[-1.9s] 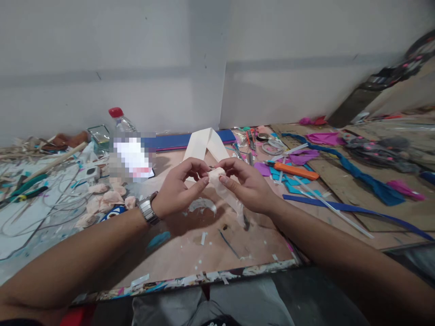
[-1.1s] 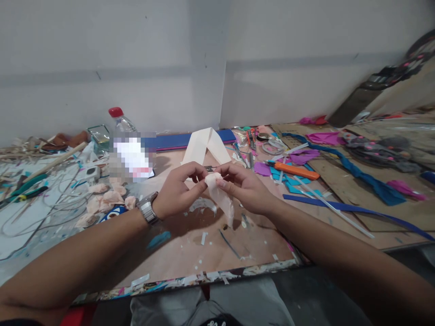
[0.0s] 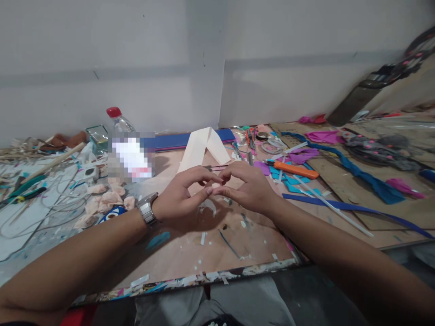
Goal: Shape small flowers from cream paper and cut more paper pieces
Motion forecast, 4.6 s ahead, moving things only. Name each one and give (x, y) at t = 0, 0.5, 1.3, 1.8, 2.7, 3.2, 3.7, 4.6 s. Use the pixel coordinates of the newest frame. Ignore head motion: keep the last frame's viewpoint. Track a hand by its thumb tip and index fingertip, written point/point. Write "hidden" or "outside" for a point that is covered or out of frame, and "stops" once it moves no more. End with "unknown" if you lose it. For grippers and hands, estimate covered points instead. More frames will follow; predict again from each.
cream crepe paper flower: (214, 187) (214, 189) (211, 186) (208, 181) (206, 179) (207, 181) (209, 186) (212, 176)
left hand: (215, 188)/(222, 184) (217, 191)/(224, 188) (210, 180)/(217, 179) (213, 181)/(213, 171) (212, 181)/(214, 161) (211, 182)/(217, 163) (212, 185)/(221, 162) (208, 167)/(202, 180)
right hand: (211, 192)/(220, 185) (212, 194)/(221, 185) (215, 183)/(220, 184) (216, 185)/(218, 187) (212, 187)/(215, 180) (215, 182)/(216, 182) (212, 189)/(202, 181) (218, 181)/(214, 170)

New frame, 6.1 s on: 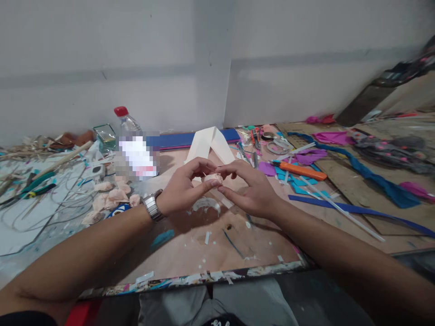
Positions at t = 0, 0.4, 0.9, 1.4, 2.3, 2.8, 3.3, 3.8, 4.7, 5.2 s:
cream crepe paper flower: (213, 180) (214, 180) (212, 177) (214, 180) (213, 176) (213, 177) (212, 174) (213, 178) (216, 188) (220, 171)
left hand: (221, 182)/(217, 171) (222, 186)/(217, 175) (219, 179)/(214, 176) (221, 184)/(221, 174) (218, 175)/(220, 174) (221, 180)/(224, 175) (218, 175)/(225, 173) (220, 179)/(226, 182) (219, 179)/(225, 164) (219, 173)/(209, 177)
right hand: (218, 186)/(217, 175) (219, 184)/(218, 177) (221, 182)/(218, 175) (220, 183)/(217, 175) (220, 181)/(222, 180) (218, 181)/(221, 181) (221, 178)/(222, 181) (221, 180)/(223, 183) (216, 194)/(208, 183) (222, 178)/(222, 165)

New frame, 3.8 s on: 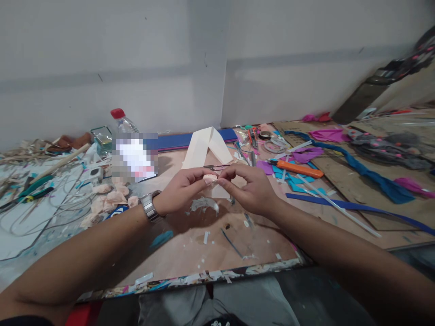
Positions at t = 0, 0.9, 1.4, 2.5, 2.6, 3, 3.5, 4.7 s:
cream crepe paper flower: (210, 178) (213, 187) (216, 171) (215, 179) (216, 180) (215, 181) (215, 182) (214, 176)
left hand: (217, 179)/(223, 182) (215, 179)/(221, 164) (215, 173)/(206, 177) (220, 186)/(216, 173) (220, 187)/(219, 175) (221, 187)/(220, 191) (222, 189)/(220, 197) (219, 181)/(218, 190)
right hand: (218, 179)/(220, 182) (213, 194)/(206, 183) (218, 178)/(219, 165) (219, 179)/(224, 173) (218, 181)/(222, 175) (215, 183)/(214, 173) (215, 185)/(213, 176) unknown

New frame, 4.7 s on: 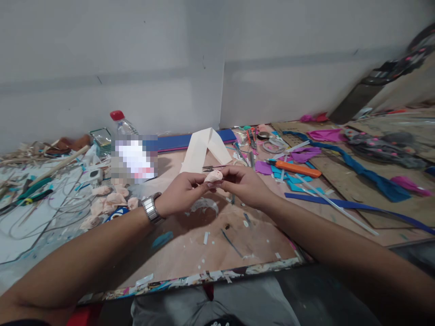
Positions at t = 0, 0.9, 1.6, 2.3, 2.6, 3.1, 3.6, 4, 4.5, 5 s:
left hand: (218, 182)/(217, 190) (215, 177)/(217, 187) (216, 179)/(218, 188) (218, 182)/(220, 191) (217, 182)/(217, 191) (216, 183)/(217, 194) (220, 190)/(220, 200) (220, 191)/(222, 203) (220, 186)/(224, 193) (217, 186)/(218, 191)

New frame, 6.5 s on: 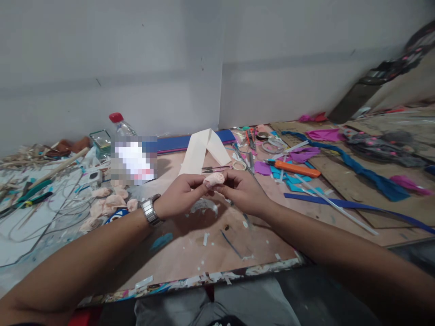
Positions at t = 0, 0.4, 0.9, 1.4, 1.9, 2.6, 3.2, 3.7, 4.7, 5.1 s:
cream crepe paper flower: (214, 179) (214, 178) (213, 179) (211, 180) (212, 180) (209, 176) (210, 175) (211, 179) (210, 192) (215, 187)
left hand: (217, 183)/(216, 193) (216, 182)/(212, 196) (217, 183)/(210, 192) (215, 181)/(205, 195) (215, 182)/(208, 196) (211, 174)/(210, 189) (216, 180)/(210, 193) (219, 185)/(213, 195) (214, 196)/(217, 199) (212, 185)/(208, 190)
right hand: (208, 186)/(212, 187) (209, 183)/(211, 188) (209, 186)/(211, 191) (209, 189)/(219, 199) (211, 186)/(214, 195) (216, 188)/(214, 179) (214, 186)/(210, 185) (212, 188)/(214, 169) (210, 196)/(208, 185) (210, 190)/(211, 183)

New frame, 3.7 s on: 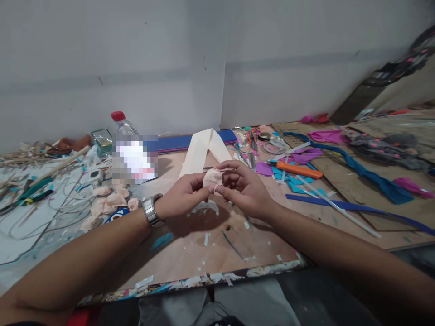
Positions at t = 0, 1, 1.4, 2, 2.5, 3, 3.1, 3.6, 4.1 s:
cream crepe paper flower: (213, 179) (212, 192) (217, 187) (217, 187) (218, 187) (217, 187) (217, 187) (217, 190) (216, 191)
left hand: (221, 185)/(215, 195) (216, 196)/(219, 199) (214, 185)/(210, 190) (217, 182)/(210, 187) (215, 184)/(210, 184) (210, 182)/(210, 180) (211, 182)/(211, 181) (215, 182)/(213, 179) (215, 180)/(213, 186)
right hand: (214, 188)/(216, 169) (212, 196)/(209, 185) (212, 190)/(213, 184) (212, 184)/(222, 189) (215, 179)/(224, 185) (216, 179)/(226, 184) (216, 179)/(225, 184) (216, 180)/(224, 184) (215, 182)/(223, 186)

